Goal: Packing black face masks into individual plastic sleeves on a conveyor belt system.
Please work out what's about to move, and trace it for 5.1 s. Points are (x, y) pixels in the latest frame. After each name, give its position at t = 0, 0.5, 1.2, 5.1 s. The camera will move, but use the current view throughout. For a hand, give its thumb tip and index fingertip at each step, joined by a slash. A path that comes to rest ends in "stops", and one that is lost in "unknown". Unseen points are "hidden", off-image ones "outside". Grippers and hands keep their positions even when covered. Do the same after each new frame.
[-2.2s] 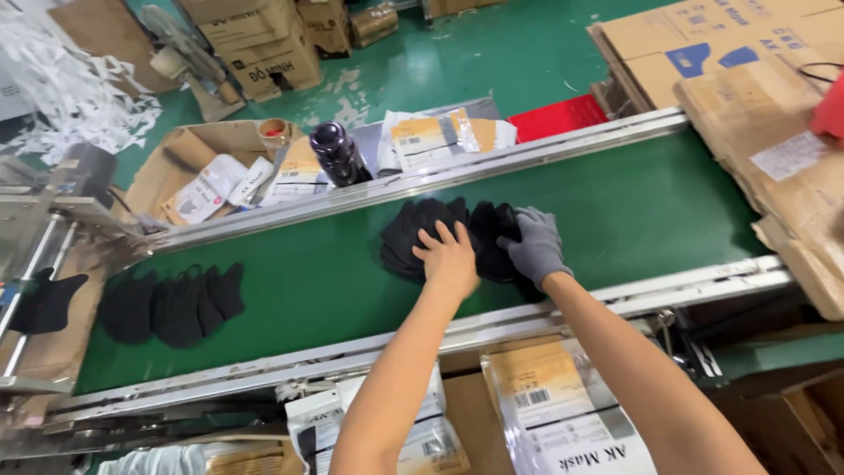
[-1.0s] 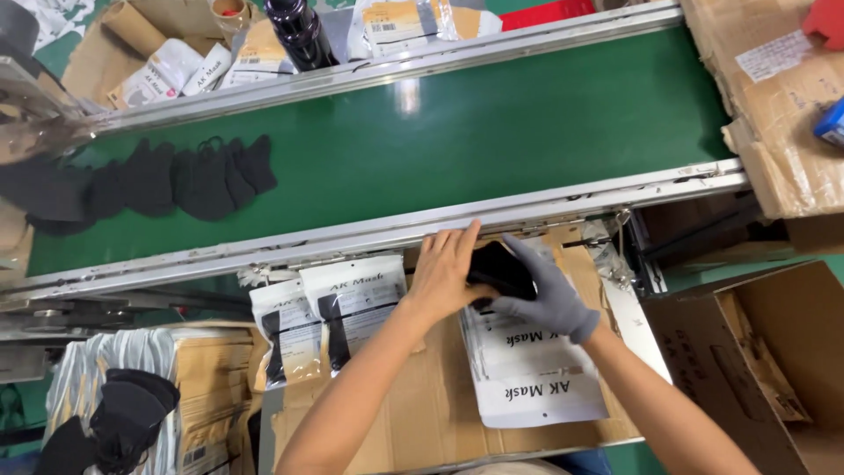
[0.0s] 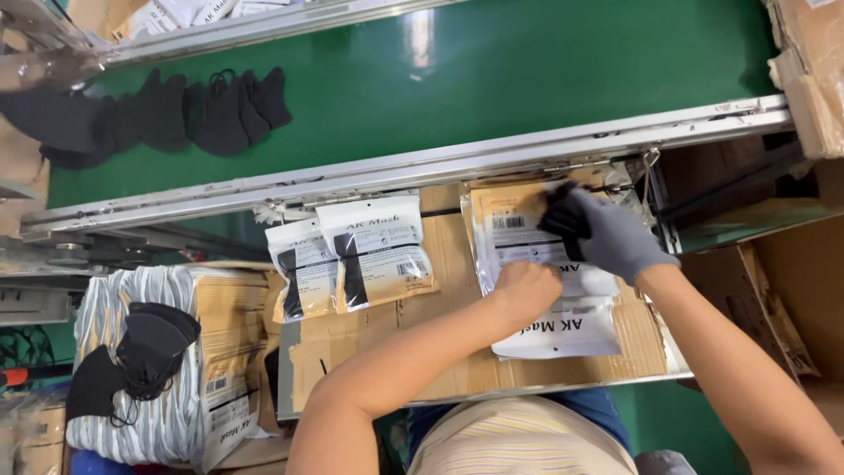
stack of black masks: (564, 218) (586, 283) (594, 330) hidden
AK Mask plastic sleeve: (527, 244) (521, 218) (535, 372) (331, 275)
stack of black masks: (185, 116) (185, 116) (185, 116) (291, 70)
left hand: (539, 290)/(542, 284) (553, 255)/(559, 235) (564, 332)/(570, 302) (211, 127)/(190, 99)
right hand: (583, 244)/(568, 199) (583, 290)/(575, 280) (571, 356)/(560, 322) unknown

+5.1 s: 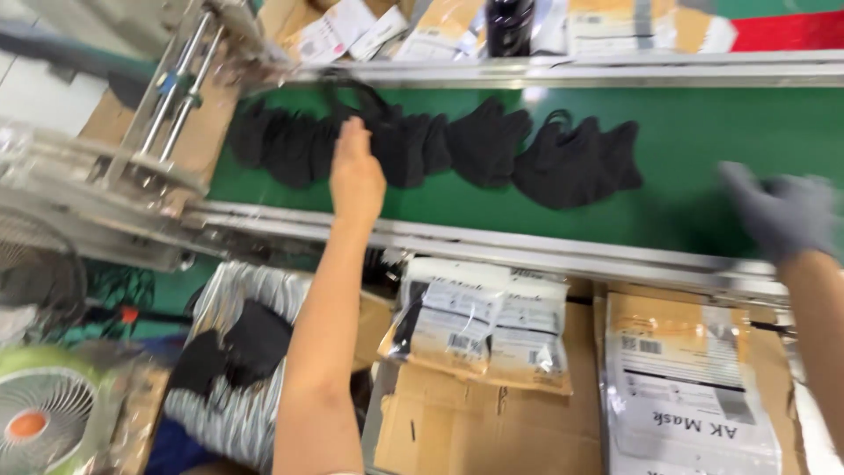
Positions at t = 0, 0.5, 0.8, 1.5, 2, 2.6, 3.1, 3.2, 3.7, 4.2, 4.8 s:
stack of black masks: (501, 148) (571, 153) (538, 151) (617, 212) (663, 364) (648, 359) (678, 355) (675, 353) (749, 413) (712, 419) (719, 420)
AK Mask plastic sleeve: (679, 383) (679, 383) (679, 383) (679, 383) (679, 383) (679, 383) (679, 383) (647, 383) (659, 384) (682, 391) (689, 460)
left hand: (367, 153)/(359, 127) (501, 180)/(497, 148) (503, 181)/(501, 151) (622, 275)/(607, 220) (640, 401)/(659, 296) (623, 394)/(660, 298) (617, 434)/(626, 408) (628, 431)/(634, 410) (659, 400)/(661, 388) (671, 409)/(682, 388) outside/(726, 471)

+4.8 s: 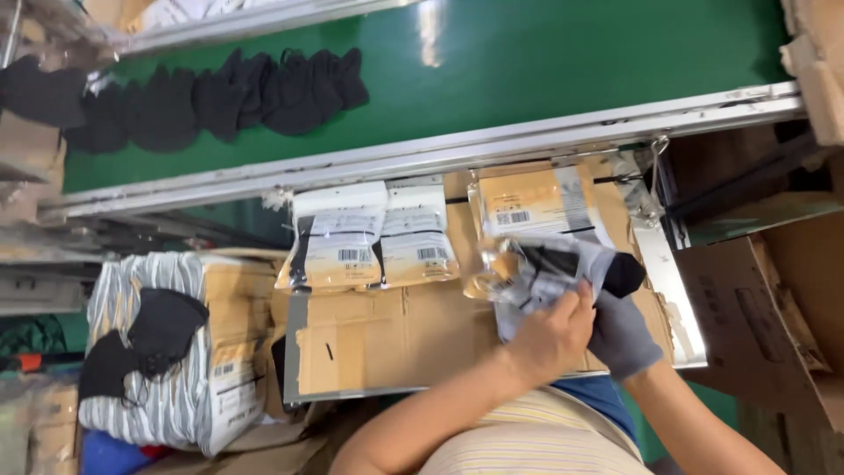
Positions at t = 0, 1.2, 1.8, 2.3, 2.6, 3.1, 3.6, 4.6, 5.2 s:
AK Mask plastic sleeve: (543, 273) (374, 259) (375, 234) stops
stack of black masks: (224, 99) (224, 99) (224, 99) (224, 99) (224, 99) (224, 99) (224, 99) (455, 40) (453, 39)
left hand: (587, 325)/(588, 286) (392, 233)/(367, 191) (511, 331)/(514, 271) (498, 337)/(509, 300) (555, 355)/(549, 295) (574, 365)/(574, 301) (309, 139)/(292, 112) (386, 115)/(377, 75) (428, 101)/(437, 59)
right hand: (575, 320)/(568, 307) (525, 272)/(530, 264) (544, 268)/(543, 239) (531, 128)/(558, 110) (600, 103)/(627, 92) (626, 112)/(666, 87) (660, 106)/(668, 128) (653, 109)/(696, 88) (484, 88)/(501, 79)

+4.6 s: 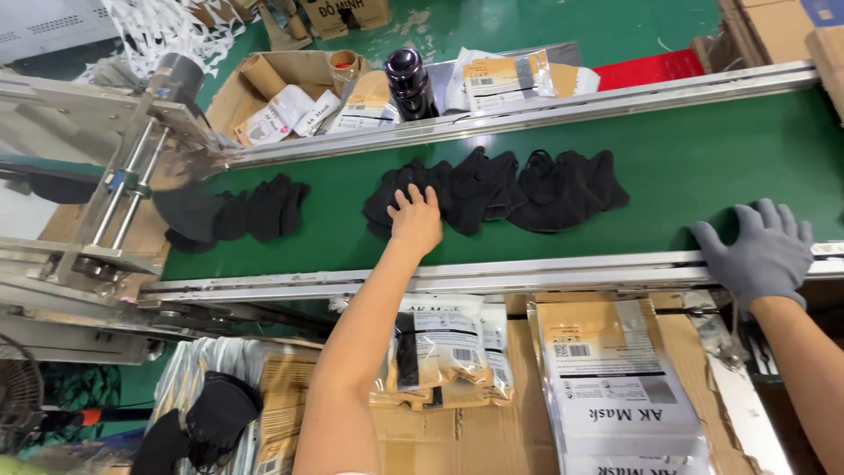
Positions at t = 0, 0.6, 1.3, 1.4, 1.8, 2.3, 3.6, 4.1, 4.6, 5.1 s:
stack of black masks: (494, 191) (484, 197) (562, 334) (563, 332) (554, 331) (586, 305) (604, 385) (563, 375) hidden hidden
AK Mask plastic sleeve: (609, 376) (609, 376) (609, 376) (609, 376) (609, 376) (554, 366) (553, 324) (518, 352) outside (480, 447)
left hand: (432, 221)/(427, 187) (472, 213)/(481, 178) (553, 371)/(511, 269) (553, 388)/(531, 280) (533, 360)/(549, 286) (543, 376)/(540, 338) (571, 350)/(576, 330) (560, 386)/(564, 368) outside (507, 382)/(503, 382)
right hand: (698, 231)/(744, 213) (525, 204)/(541, 196) (578, 360)/(597, 287) (571, 376)/(591, 288) (547, 369)/(553, 315) (586, 351)/(585, 296) (587, 392)/(583, 367) outside outside (509, 400)/(503, 387)

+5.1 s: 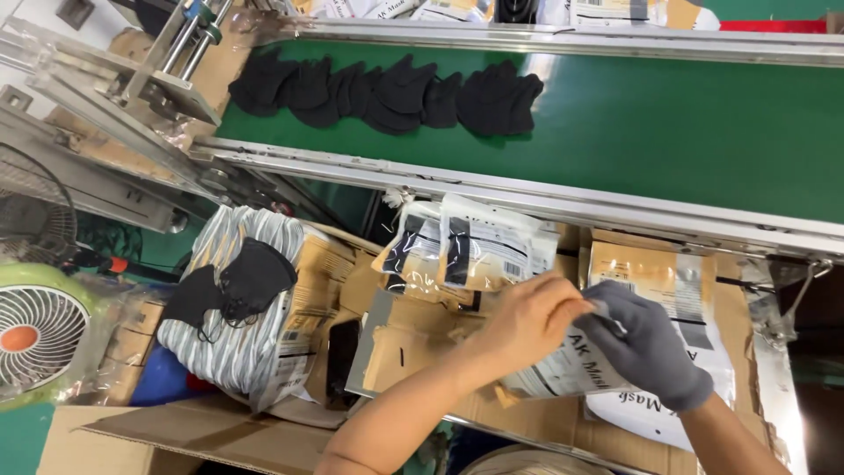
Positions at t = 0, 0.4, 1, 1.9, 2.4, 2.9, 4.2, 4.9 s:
AK Mask plastic sleeve: (561, 356) (446, 216) (445, 249) hidden hidden hidden (462, 230) (462, 230)
stack of black masks: (389, 95) (389, 95) (389, 95) (389, 95) (389, 95) (389, 95) (389, 95) (661, 52)
left hand: (584, 309)/(579, 308) (403, 152)/(397, 163) (464, 239)/(437, 192) unknown
right hand: (578, 327)/(573, 315) (537, 303)/(544, 291) (500, 323)/(492, 264) (744, 171)/(818, 119) (747, 182)/(786, 173) (748, 167)/(780, 158) (824, 193)/outside (821, 146)/outside

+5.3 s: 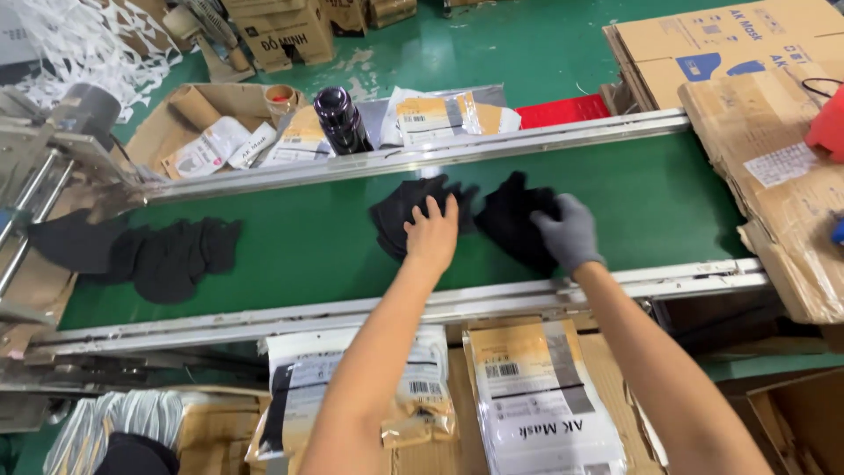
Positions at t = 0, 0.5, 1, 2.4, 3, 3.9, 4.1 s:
stack of black masks: (468, 222) (508, 336) (519, 362) (510, 397) (512, 378) (577, 354) (588, 428)
AK Mask plastic sleeve: (538, 393) (538, 393) (538, 393) (538, 393) (538, 393) (527, 378) (513, 365)
left hand: (447, 232)/(450, 197) (490, 322)/(443, 275) (523, 407)/(494, 301) (406, 304)/(402, 307) (503, 384)/(504, 312) (530, 423)/(534, 410) (546, 423)/(545, 409)
right hand: (529, 218)/(542, 206) (523, 355)/(536, 306) (514, 384)/(523, 306) (529, 386)/(519, 341) (514, 400)/(515, 327) (593, 376)/(584, 327) (595, 421)/(586, 381)

